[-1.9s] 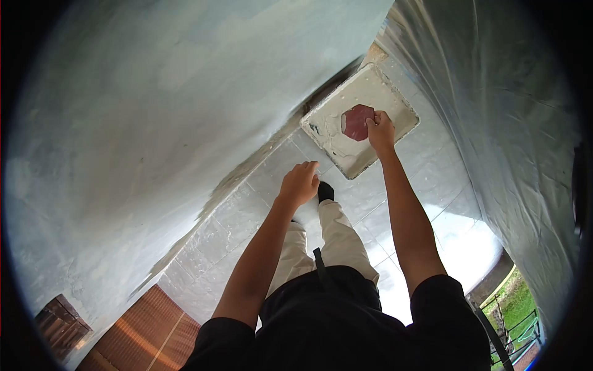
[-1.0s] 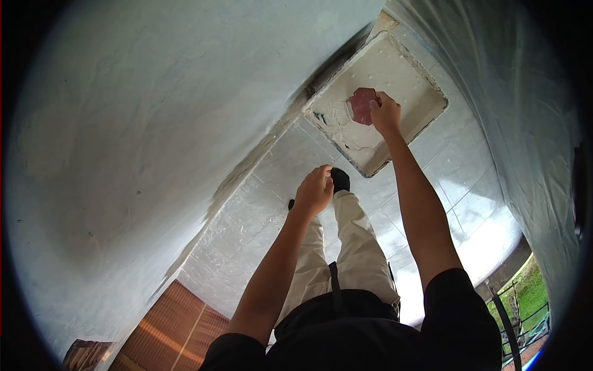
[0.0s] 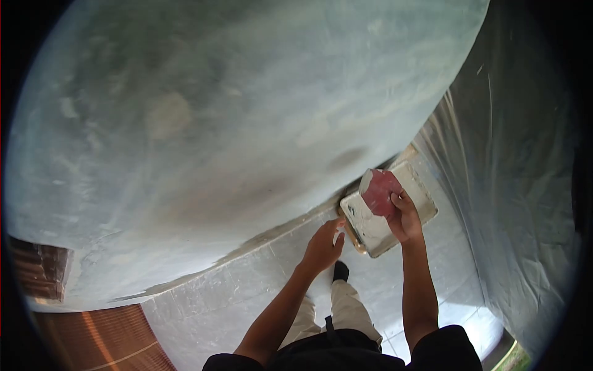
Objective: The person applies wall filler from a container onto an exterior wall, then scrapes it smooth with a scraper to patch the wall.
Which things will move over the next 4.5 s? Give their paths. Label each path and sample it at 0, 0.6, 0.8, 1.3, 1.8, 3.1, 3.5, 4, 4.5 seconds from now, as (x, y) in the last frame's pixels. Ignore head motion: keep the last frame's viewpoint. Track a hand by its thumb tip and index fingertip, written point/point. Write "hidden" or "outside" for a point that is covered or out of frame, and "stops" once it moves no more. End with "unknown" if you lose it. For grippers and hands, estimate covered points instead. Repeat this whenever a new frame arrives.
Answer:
red plastic scraper: (381, 192) (76, 219) hidden hidden hidden hidden hidden hidden hidden
left hand: (341, 236)/(342, 220) (141, 247)/(116, 231) (48, 262)/(35, 258) unknown
right hand: (392, 194)/(390, 185) (86, 259)/(78, 194) unknown

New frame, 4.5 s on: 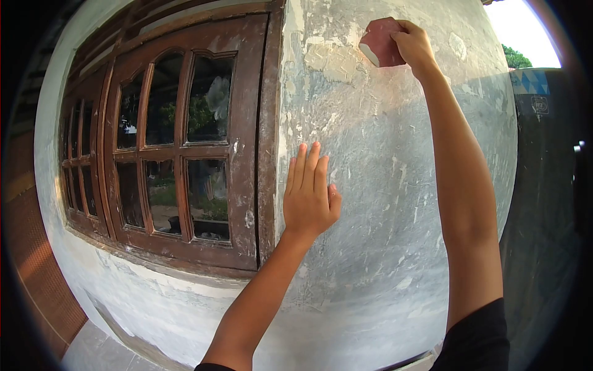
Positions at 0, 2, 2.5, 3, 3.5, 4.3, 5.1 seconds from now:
red plastic scraper: (384, 43) (357, 43) (377, 32) (383, 46) (379, 48) (394, 73) (378, 80)
right hand: (387, 33)/(386, 25) (367, 27)/(365, 20) (383, 22)/(381, 16) (390, 33)/(387, 28) (392, 36)/(389, 32) (400, 89)/(401, 85) (384, 104)/(377, 96)

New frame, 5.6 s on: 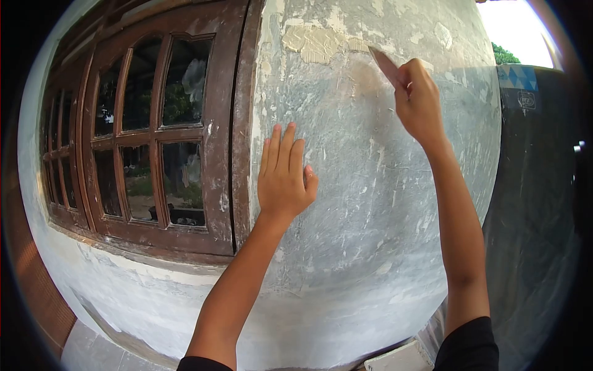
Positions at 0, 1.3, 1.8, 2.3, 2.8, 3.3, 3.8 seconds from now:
red plastic scraper: (387, 68) (394, 76) (415, 152) (441, 270) (429, 332) (399, 367) (394, 367)
left hand: (304, 168)/(301, 141) (303, 169)/(302, 142) (340, 221)/(351, 202) (398, 326)/(407, 318) (388, 363)/(394, 357) outside outside
right hand: (397, 84)/(402, 77) (406, 81)/(410, 77) (433, 152)/(433, 146) (452, 269)/(451, 266) (436, 330)/(435, 330) (404, 366)/(404, 366) (397, 366)/(399, 365)

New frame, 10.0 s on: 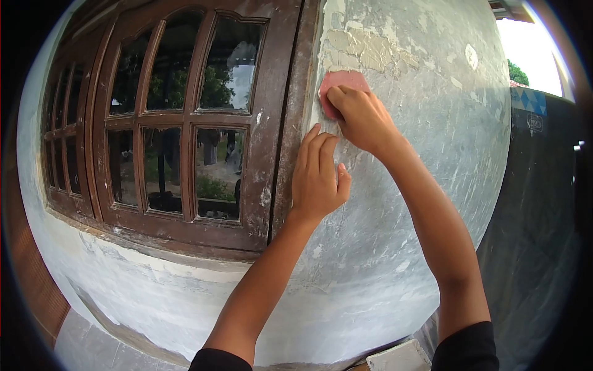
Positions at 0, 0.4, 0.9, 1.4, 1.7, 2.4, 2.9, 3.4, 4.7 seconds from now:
red plastic scraper: (340, 89) (388, 66) (370, 3) (369, 4) (361, 9) (358, 10) (370, 17) (377, 24) (383, 24)
right hand: (346, 112)/(339, 108) (407, 75)/(406, 62) outside outside (368, 0)/outside (368, 3)/outside (379, 9)/outside (386, 12)/(377, 1) (392, 12)/(385, 3)

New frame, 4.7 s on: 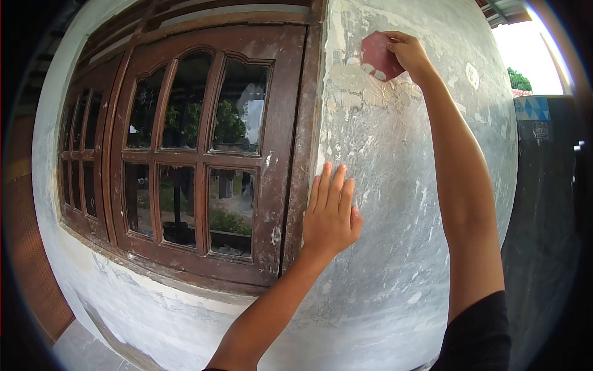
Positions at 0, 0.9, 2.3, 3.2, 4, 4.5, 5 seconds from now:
red plastic scraper: (383, 57) (440, 145) outside outside outside (439, 361) (461, 295)
left hand: (352, 208)/(349, 180) (394, 265)/(406, 250) outside outside outside outside/(415, 367) (415, 335)/(422, 321)
right hand: (390, 43)/(383, 34) (455, 134)/(449, 126) outside outside outside (443, 363)/(446, 360) (467, 300)/(471, 294)

